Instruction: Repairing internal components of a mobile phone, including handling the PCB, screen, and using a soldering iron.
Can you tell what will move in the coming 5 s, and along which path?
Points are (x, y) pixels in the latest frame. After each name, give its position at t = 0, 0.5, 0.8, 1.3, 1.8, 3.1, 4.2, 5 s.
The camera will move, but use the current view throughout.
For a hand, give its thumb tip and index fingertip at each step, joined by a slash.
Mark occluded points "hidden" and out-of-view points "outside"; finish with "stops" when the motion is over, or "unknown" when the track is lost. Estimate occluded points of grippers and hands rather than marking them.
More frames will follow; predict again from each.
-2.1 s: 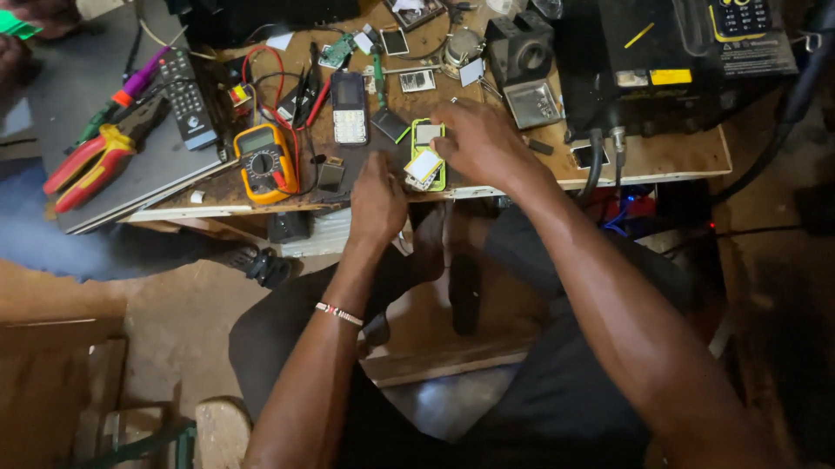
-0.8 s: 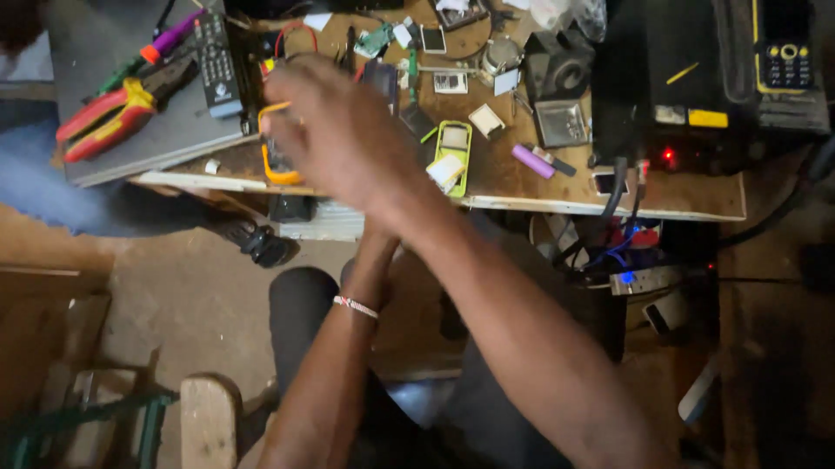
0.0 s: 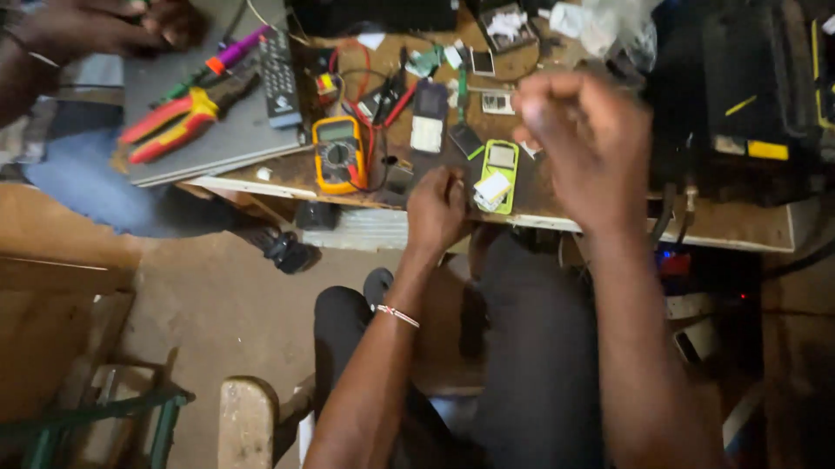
white phone circuit board: (489, 197) (489, 197) (489, 197) (500, 219) (517, 213) (521, 195) (519, 186) (524, 201)
white-framed phone screen with ribbon cable: (492, 188) (492, 188) (492, 188) (501, 209) (513, 205) (510, 192) (509, 183) (515, 197)
left hand: (456, 184)/(460, 180) (457, 190)/(462, 179) (463, 191)/(472, 187) (469, 246)/(482, 214) (483, 249)/(503, 226) (474, 211)/(476, 202) stops
right hand: (532, 98)/(523, 96) (529, 187)/(527, 183) (524, 202)/(523, 193) (513, 230)/(522, 202) (502, 236)/(519, 187) (527, 212)/(536, 185) (533, 189)/(526, 176) (541, 200)/(536, 187)

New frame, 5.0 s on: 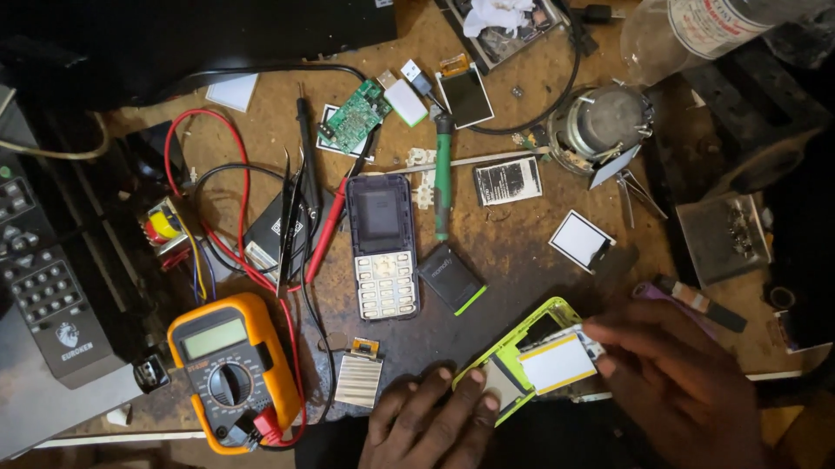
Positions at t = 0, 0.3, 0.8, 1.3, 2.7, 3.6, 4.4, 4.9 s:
lime green phone casing: (518, 361) (519, 360) (522, 363) (522, 356) (507, 333) (496, 341) (500, 344) (506, 384)
white phone circuit board: (571, 354) (565, 346) (554, 338) (549, 332) (526, 312) (516, 334) stops
white-framed phone screen with ribbon cable: (557, 363) (552, 356) (543, 352) (541, 346) (471, 362) (460, 361) (460, 366) (463, 396)
left hand: (493, 410)/(495, 399) (496, 411)/(498, 399) (498, 410)/(497, 399) (501, 408)/(502, 397) (482, 422)/(472, 392) (462, 420)/(452, 381) (467, 398)/(439, 384) (457, 434)/(443, 399)
right hand: (604, 363)/(590, 331) (595, 344)/(576, 311) (588, 339)/(572, 311) (567, 369)/(564, 311) (555, 382)/(554, 364) outside outside outside

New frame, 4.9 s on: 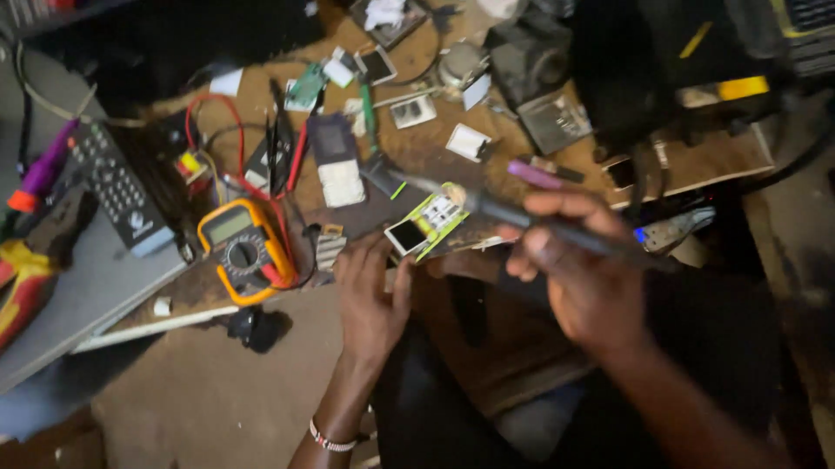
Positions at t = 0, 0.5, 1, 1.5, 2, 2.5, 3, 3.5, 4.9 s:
black-handled soldering iron: (528, 221) (528, 274) (521, 259) (510, 263) (524, 262) (512, 264) stops
left hand: (407, 259)/(395, 243) (414, 252)/(388, 228) (418, 259)/(393, 225) (417, 255)/(385, 218) (418, 251)/(380, 214) (424, 253)/(389, 213) (421, 250)/(387, 213) (417, 247)/(386, 214) (426, 250)/(398, 217)
right hand: (538, 236)/(537, 204) (518, 277)/(522, 250) (511, 267)/(520, 243) (501, 267)/(509, 246) (511, 257)/(516, 238) (499, 264)/(501, 244) (494, 263)/(495, 242) stops

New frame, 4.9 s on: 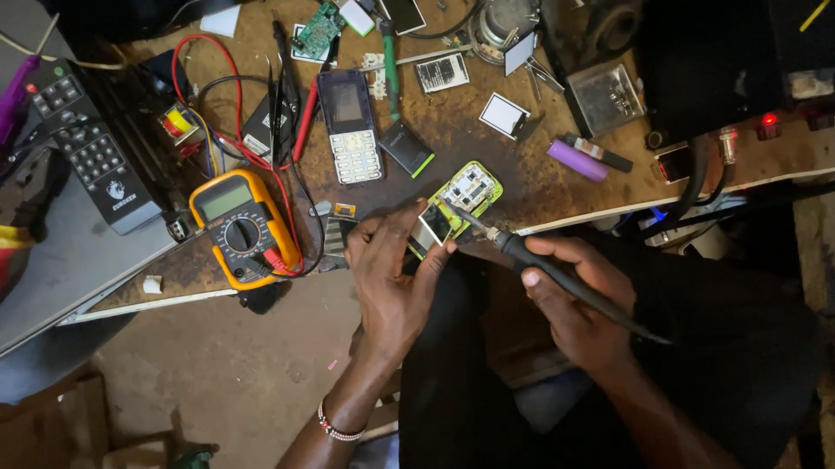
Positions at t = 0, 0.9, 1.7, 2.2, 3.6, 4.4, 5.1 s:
right hand: (531, 265)/(533, 242) (529, 263)/(531, 239) (533, 269)/(534, 247) (536, 268)/(537, 246) (540, 268)/(542, 246) (539, 269)/(541, 247) (547, 269)/(548, 252)

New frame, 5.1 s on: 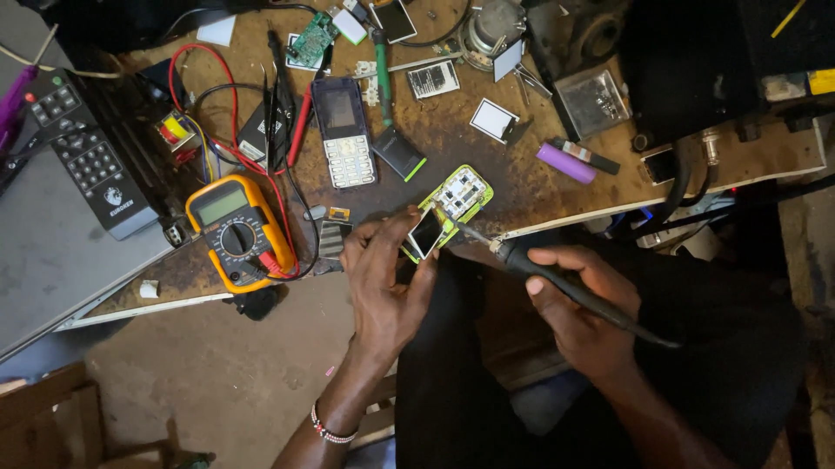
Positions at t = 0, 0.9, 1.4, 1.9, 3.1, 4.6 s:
black-handled soldering iron: (548, 272) (546, 271) (546, 271) (544, 271) (536, 270) (531, 266)
right hand: (535, 269)/(537, 252) (533, 272)/(535, 251) (532, 272)/(534, 250) (530, 272)/(531, 251) (525, 271)/(527, 246) (517, 268)/(519, 242)

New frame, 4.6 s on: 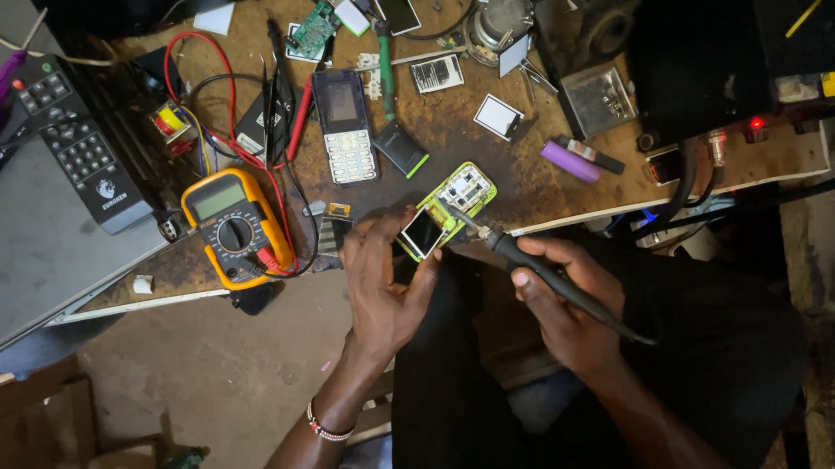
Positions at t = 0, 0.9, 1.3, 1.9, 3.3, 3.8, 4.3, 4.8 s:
white-framed phone screen with ribbon cable: (421, 233) (422, 234) (422, 233) (423, 233) (417, 260) (390, 269) (394, 274) (421, 294)
black-handled soldering iron: (535, 267) (540, 269) (533, 267) (544, 269) (618, 219) (591, 216) (584, 213) (580, 220)
left hand: (432, 252)/(409, 219) (436, 252)/(410, 220) (435, 253)/(408, 220) (433, 254)/(409, 220) (429, 284)/(399, 242) (400, 290)/(375, 252) (411, 290)/(378, 257) (434, 310)/(406, 274)
right hand: (521, 268)/(523, 242) (525, 271)/(530, 244) (521, 270)/(524, 242) (530, 269)/(532, 244) (645, 241)/(630, 199) (601, 230)/(574, 186) (593, 228)/(565, 183) (588, 236)/(562, 192)

